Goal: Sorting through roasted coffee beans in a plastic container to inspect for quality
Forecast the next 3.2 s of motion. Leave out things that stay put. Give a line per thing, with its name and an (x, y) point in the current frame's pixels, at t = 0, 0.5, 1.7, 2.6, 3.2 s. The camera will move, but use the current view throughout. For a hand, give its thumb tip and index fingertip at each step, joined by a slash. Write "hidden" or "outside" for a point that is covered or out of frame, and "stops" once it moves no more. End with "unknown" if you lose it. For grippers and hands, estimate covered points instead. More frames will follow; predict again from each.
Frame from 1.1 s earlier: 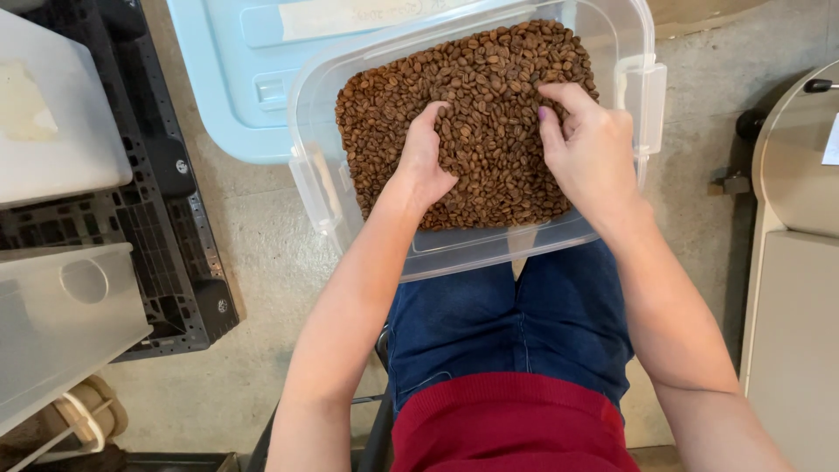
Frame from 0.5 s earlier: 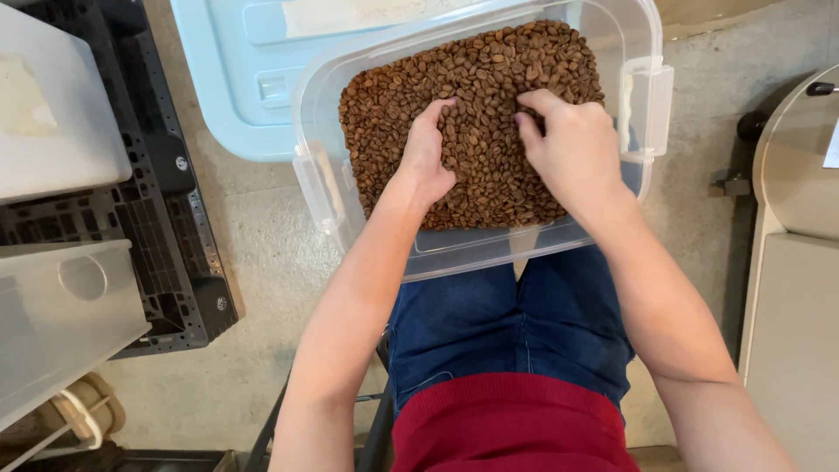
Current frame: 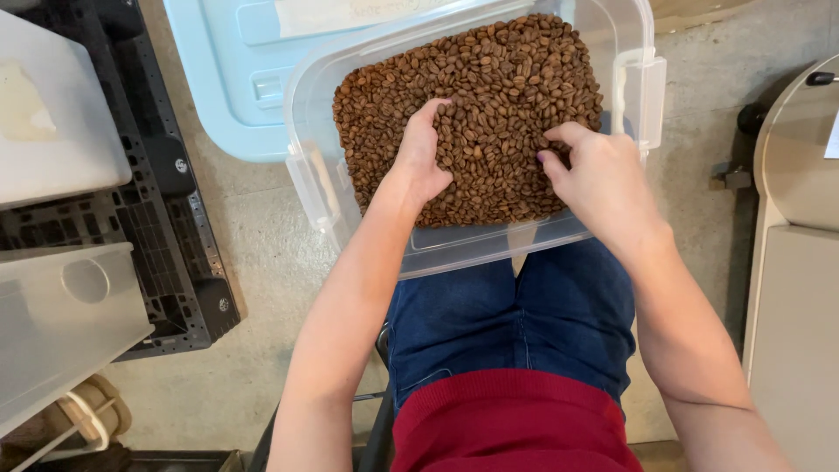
left hand: (456, 97)/(476, 103) (458, 104)/(475, 112) (452, 102)/(473, 109) (455, 103)/(475, 108) (433, 107)/(466, 102)
right hand: (555, 155)/(550, 144) (541, 158)/(529, 156) (505, 141)/(492, 148) (547, 162)/(537, 171) (582, 146)/(571, 162)

